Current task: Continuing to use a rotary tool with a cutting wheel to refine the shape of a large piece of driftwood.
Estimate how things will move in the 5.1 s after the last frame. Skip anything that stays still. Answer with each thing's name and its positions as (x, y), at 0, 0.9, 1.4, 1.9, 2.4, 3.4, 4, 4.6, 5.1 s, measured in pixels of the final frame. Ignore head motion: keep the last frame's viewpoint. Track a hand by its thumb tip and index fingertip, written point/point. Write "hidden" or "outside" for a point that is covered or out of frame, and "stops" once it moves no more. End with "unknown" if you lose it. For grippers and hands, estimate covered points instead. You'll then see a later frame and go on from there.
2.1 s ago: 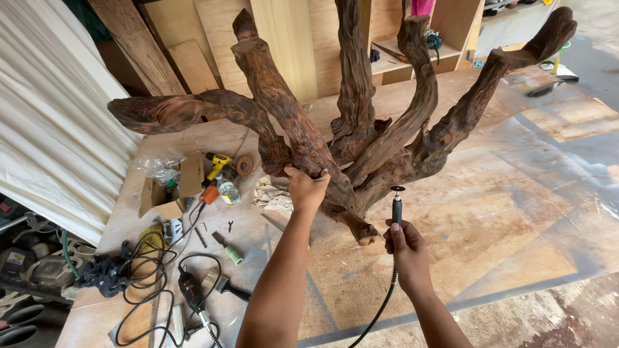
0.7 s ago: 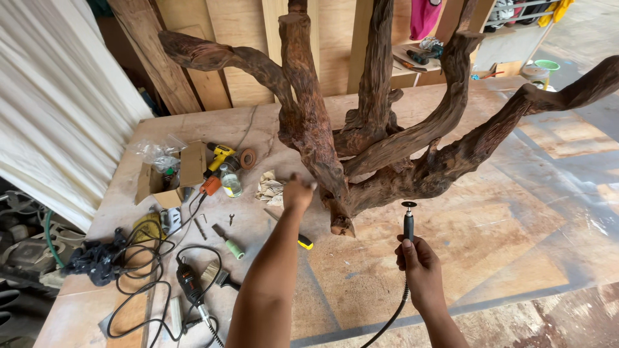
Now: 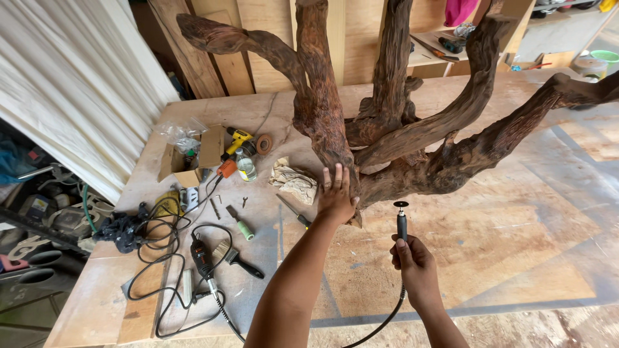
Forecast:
large branching driftwood: (353, 155) (358, 148) (353, 152) (363, 155) (354, 156) (333, 150) (345, 163) (362, 159) (362, 159)
rotary tool flex-shaft handpiece with cutting wheel: (401, 226) (394, 216) (378, 213) (378, 211) (343, 208) (324, 204) (329, 216) (314, 189) (270, 218)
left hand: (359, 201)/(347, 172) (361, 229)/(359, 207) (350, 234)/(360, 209) (400, 245)/(393, 251) (323, 200)/(322, 191) (168, 97)/(152, 85) (190, 144)/(162, 135) (294, 297)/(295, 270) (217, 293)/(222, 292)
right hand: (401, 246)/(392, 245) (397, 236)/(387, 236) (379, 233)/(370, 232) (380, 230)/(373, 230) (346, 230)/(338, 229) (321, 225)/(321, 218) (328, 238)/(323, 228) (313, 204)/(305, 202) (267, 231)/(263, 230)

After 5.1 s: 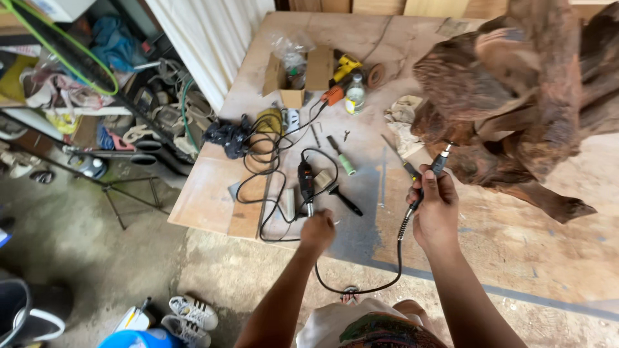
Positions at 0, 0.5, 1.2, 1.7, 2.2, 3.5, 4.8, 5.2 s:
rotary tool flex-shaft handpiece with cutting wheel: (438, 164) (462, 160) (462, 153) (459, 160) (454, 169) (508, 117) (505, 119) (504, 114)
black rotary tool motor body: (306, 180) (305, 181) (302, 162) (305, 162) (307, 157) hidden hidden (322, 151)
left hand: (333, 222)/(334, 222) (310, 228)/(308, 228) (289, 201)/(289, 200) (291, 176)/(295, 175) (308, 170)/(301, 163) (324, 152)/(302, 151) (314, 164)/(304, 154) (319, 151)/(314, 152)
right hand: (430, 177)/(424, 175) (450, 166)/(446, 171) (454, 159)/(439, 158) (474, 151)/(464, 151) (477, 156)/(471, 153) (493, 129)/(486, 124) (490, 130)/(482, 126) (486, 128)/(480, 130)

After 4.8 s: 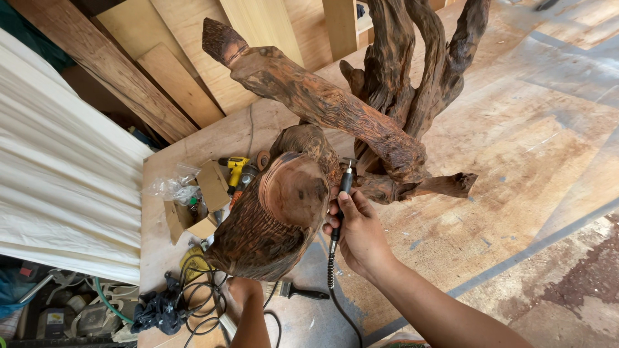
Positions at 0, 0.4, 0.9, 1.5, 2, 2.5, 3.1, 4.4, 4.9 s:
rotary tool flex-shaft handpiece with cutting wheel: (345, 185) (341, 182) (332, 186) (344, 189) (338, 181) (334, 176) (332, 174) stops
black rotary tool motor body: hidden (246, 271) (243, 275) (264, 288) stops
left hand: (247, 287)/(232, 285) (243, 275)/(240, 276) (238, 286)/(243, 278) (300, 233)/(313, 233) (331, 215)/(330, 219) (327, 213)/(326, 219) (329, 212)/(332, 214) (330, 216)/(333, 211) (328, 213)/(336, 220)
right hand: (341, 199)/(334, 199) (338, 199)/(334, 205) (329, 200)/(326, 208) (341, 205)/(332, 204) (334, 197)/(325, 195) (330, 188)/(326, 189) (328, 186)/(320, 187) (326, 188)/(319, 187) (326, 184)/(317, 183)

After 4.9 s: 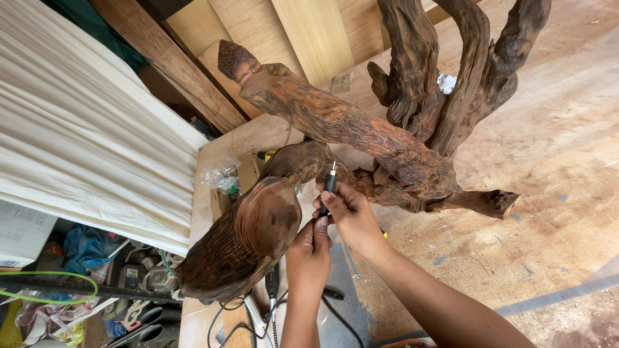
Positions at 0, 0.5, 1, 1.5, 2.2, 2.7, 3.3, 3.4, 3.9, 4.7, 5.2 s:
rotary tool flex-shaft handpiece with cutting wheel: (329, 185) (336, 187) (333, 187) (335, 189) (331, 191) (332, 194) (331, 193) (331, 194) (333, 190) (341, 188) (338, 186)
left hand: (323, 227)/(333, 233) (328, 228)/(336, 227) (325, 228)/(333, 226) (321, 226)/(330, 225) (318, 229)/(317, 214) (318, 230)/(306, 209) (317, 232)/(301, 213) (313, 232)/(299, 210) (318, 228)/(305, 206) (325, 225)/(324, 209) (325, 223)/(320, 213)
right hand: (325, 198)/(317, 196) (331, 199)/(324, 198) (327, 200)/(320, 199) (326, 200)/(322, 205) (324, 202)/(321, 208) (324, 202)/(320, 202) (322, 203)/(317, 204) (321, 202)/(318, 204) (325, 199)/(318, 198) (334, 196)/(330, 200) (332, 195)/(328, 201)

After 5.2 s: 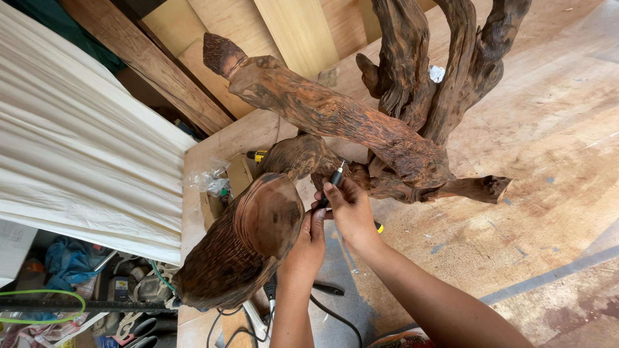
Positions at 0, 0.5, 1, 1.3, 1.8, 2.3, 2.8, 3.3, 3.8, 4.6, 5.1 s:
left hand: (323, 218)/(318, 208) (323, 220)/(318, 206) (326, 217)/(328, 212) (324, 220)/(318, 202) (322, 218)/(314, 201) (324, 216)/(321, 200) (323, 220)/(325, 210) (325, 221)/(328, 212) (325, 220)/(331, 215) (319, 221)/(322, 215) (330, 222)/(332, 220)
right hand: (328, 189)/(325, 196) (327, 188)/(323, 192) (328, 187)/(323, 186) (323, 188)/(317, 186) (322, 185)/(318, 190) (324, 184)/(321, 191) (323, 186)/(317, 187) (323, 188)/(316, 186) (324, 188)/(318, 188) (320, 188)/(315, 190) (335, 190)/(331, 196)

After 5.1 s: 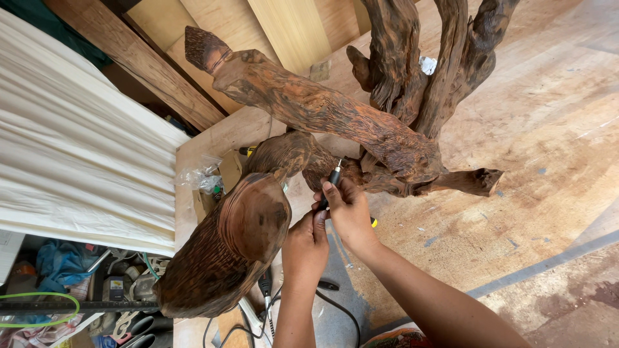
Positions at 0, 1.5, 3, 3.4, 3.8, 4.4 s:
rotary tool flex-shaft handpiece with cutting wheel: (333, 179) (331, 181) (332, 192) (325, 193) (317, 188) (316, 188)
left hand: (322, 220)/(325, 218) (315, 218)/(318, 217) (318, 228)/(318, 230) (306, 230)/(307, 219) (299, 225)/(298, 215) (306, 221)/(297, 209)
right hand: (327, 188)/(323, 194) (326, 189)/(321, 194) (325, 202)/(323, 203) (317, 203)/(319, 208) (311, 197)/(311, 204) (312, 196)/(306, 196)

